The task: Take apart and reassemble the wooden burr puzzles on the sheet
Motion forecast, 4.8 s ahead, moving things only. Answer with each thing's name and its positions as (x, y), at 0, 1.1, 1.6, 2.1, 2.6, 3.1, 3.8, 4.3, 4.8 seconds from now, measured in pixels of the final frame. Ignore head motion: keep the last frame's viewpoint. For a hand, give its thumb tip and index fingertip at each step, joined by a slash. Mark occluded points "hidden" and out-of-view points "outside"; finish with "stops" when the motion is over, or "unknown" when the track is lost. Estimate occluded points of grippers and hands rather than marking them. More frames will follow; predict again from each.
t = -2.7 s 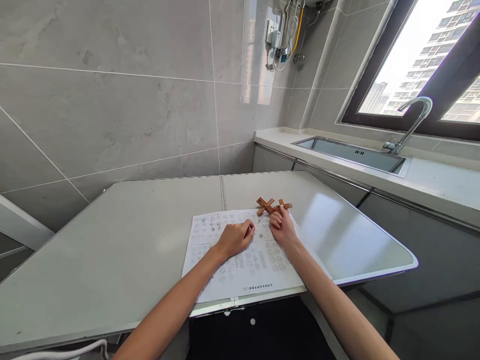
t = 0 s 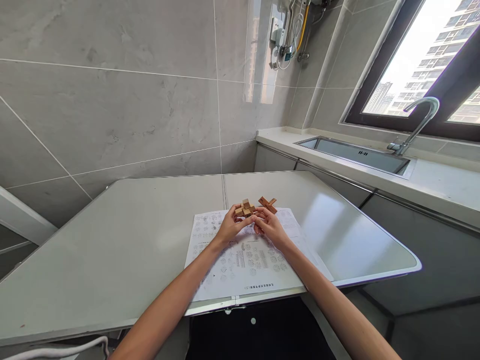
light wooden burr puzzle: (245, 210) (249, 211) (246, 210) (249, 208) (245, 209) (235, 218) (237, 218) stops
left hand: (254, 218)/(250, 207) (257, 225)/(249, 215) (243, 226)/(237, 217) (248, 213)/(246, 212) (243, 209)/(244, 212) (226, 208)/(225, 211) (235, 220)/(232, 220) (241, 231)/(241, 207) (244, 229)/(237, 208)
right hand: (252, 217)/(252, 213) (256, 213)/(254, 209) (254, 214)/(254, 212) (255, 214)/(254, 211) (252, 218)/(249, 216) (250, 217)/(255, 219) (253, 222)/(258, 224) stops

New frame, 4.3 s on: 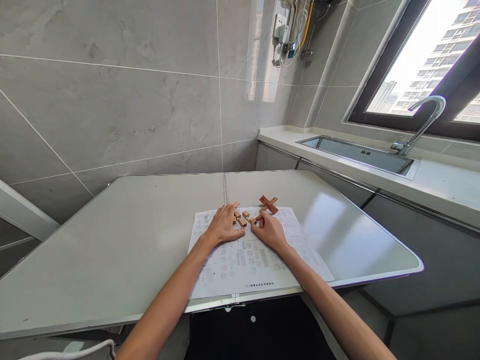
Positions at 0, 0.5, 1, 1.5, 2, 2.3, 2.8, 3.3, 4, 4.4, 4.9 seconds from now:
light wooden burr puzzle: (241, 218) (240, 217) (239, 219) (226, 213) (217, 215) (212, 216) (203, 218) stops
reddish-brown wooden cross puzzle: (269, 205) (269, 205) (269, 205) (269, 205) (269, 205) (269, 205) (269, 205) (269, 205) (268, 205) (263, 206) (253, 211)
left hand: (242, 229)/(242, 206) (245, 227)/(238, 206) (250, 228)/(244, 210) (229, 214)/(227, 211) (217, 211)/(217, 211) (215, 214)/(217, 209) (236, 218)/(241, 215) (237, 217)/(239, 216) (237, 216)/(240, 216) (240, 218)/(243, 218) (253, 222)/(244, 204)
right hand: (255, 223)/(259, 224) (252, 224)/(258, 225) (249, 222)/(248, 223) (251, 223)/(249, 225) (252, 224)/(249, 226) (252, 224)/(249, 226) (251, 223)/(249, 226) (252, 223)/(249, 226) (263, 211)/(271, 204) (267, 205)/(266, 208) (262, 211)/(261, 210)

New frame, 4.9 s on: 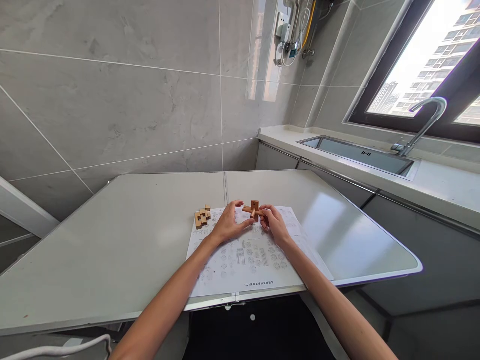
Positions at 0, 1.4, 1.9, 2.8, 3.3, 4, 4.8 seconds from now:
reddish-brown wooden cross puzzle: (253, 210) (248, 217) (251, 215) (243, 210) (242, 209) (247, 210) (252, 214)
left hand: (253, 222)/(245, 204) (259, 234)/(251, 207) (262, 233)/(249, 202) (234, 197)/(246, 204) (233, 197)/(248, 208) (246, 206)/(247, 203) (248, 207)/(254, 208)
right hand: (262, 210)/(261, 210) (255, 212)/(255, 218) (259, 211)/(257, 215) (259, 211)/(261, 214) (254, 219)/(257, 221) (252, 219)/(251, 206) (253, 218)/(250, 214)

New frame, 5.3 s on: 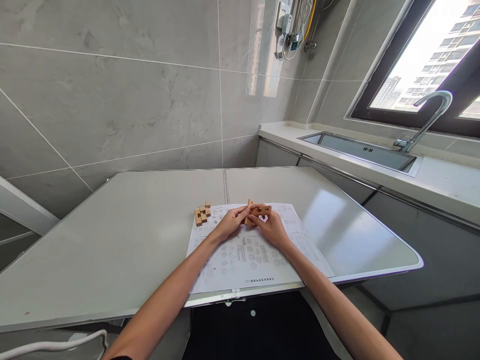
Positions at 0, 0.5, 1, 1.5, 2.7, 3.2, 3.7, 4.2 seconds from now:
left hand: (251, 209)/(259, 207) (246, 203)/(252, 204) (247, 204)/(254, 202) (246, 204)/(252, 203) (246, 204)/(250, 203) (240, 200)/(244, 200) (247, 207)/(241, 203) (243, 212)/(240, 207)
right hand: (250, 214)/(248, 213) (259, 206)/(254, 205) (259, 206)/(261, 215) (259, 207)/(262, 215) (260, 206)/(261, 211) (262, 205)/(264, 210) (263, 205)/(263, 213) (262, 209)/(263, 212)

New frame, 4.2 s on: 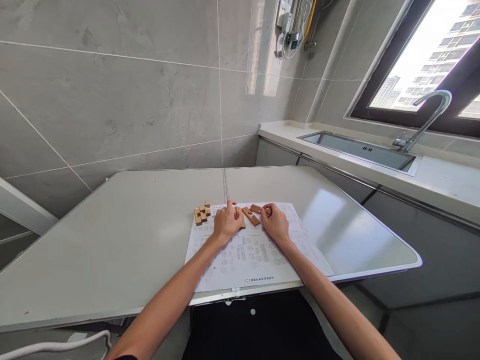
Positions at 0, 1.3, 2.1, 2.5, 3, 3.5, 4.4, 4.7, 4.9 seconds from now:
reddish-brown wooden cross puzzle: (251, 214) hidden hidden (214, 212) stops
left hand: (243, 211)/(240, 206) (244, 216)/(247, 210) (228, 210)/(230, 207) (253, 226)/(256, 225) (253, 228)/(255, 227) (252, 228)/(255, 227) (202, 220)/(199, 204) stops
right hand: (262, 209)/(263, 211) (255, 212)/(252, 215) (256, 215)/(252, 216) (257, 219)/(252, 218) (258, 220)/(253, 219) (257, 219)/(251, 219) (279, 239)/(274, 239) (282, 241)/(278, 241) (280, 242)/(276, 243)

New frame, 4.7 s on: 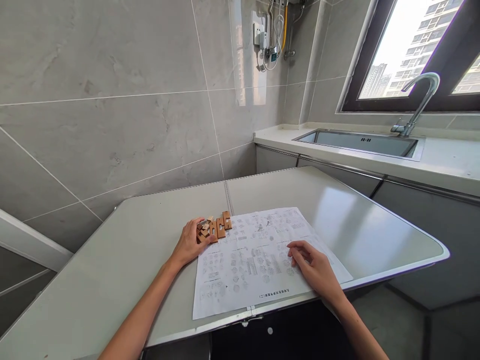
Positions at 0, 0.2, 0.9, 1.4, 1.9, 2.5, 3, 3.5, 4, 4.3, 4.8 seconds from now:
light wooden burr puzzle: (204, 230) (204, 231) (203, 229) (200, 230) (199, 229) (197, 229) (260, 248) (265, 253) (270, 247) (271, 251) (274, 257)
left hand: (213, 235)/(206, 220) (214, 235)/(206, 222) (206, 232)/(208, 222) (208, 234)/(203, 221) (205, 231)/(200, 219) (208, 230)/(199, 217) (273, 261)/(271, 236) (271, 272)/(266, 237) (274, 260)/(268, 232) (278, 265)/(273, 236) (283, 280)/(281, 246)
right hand: (292, 249)/(288, 250) (290, 251)/(287, 252) (291, 251)/(288, 251) (291, 250)/(288, 252) (291, 250)/(288, 252) (292, 251)/(288, 252) (290, 250)/(287, 251) (278, 263)/(278, 253) (288, 253)/(287, 249) (289, 256)/(282, 247) (288, 257)/(284, 250)

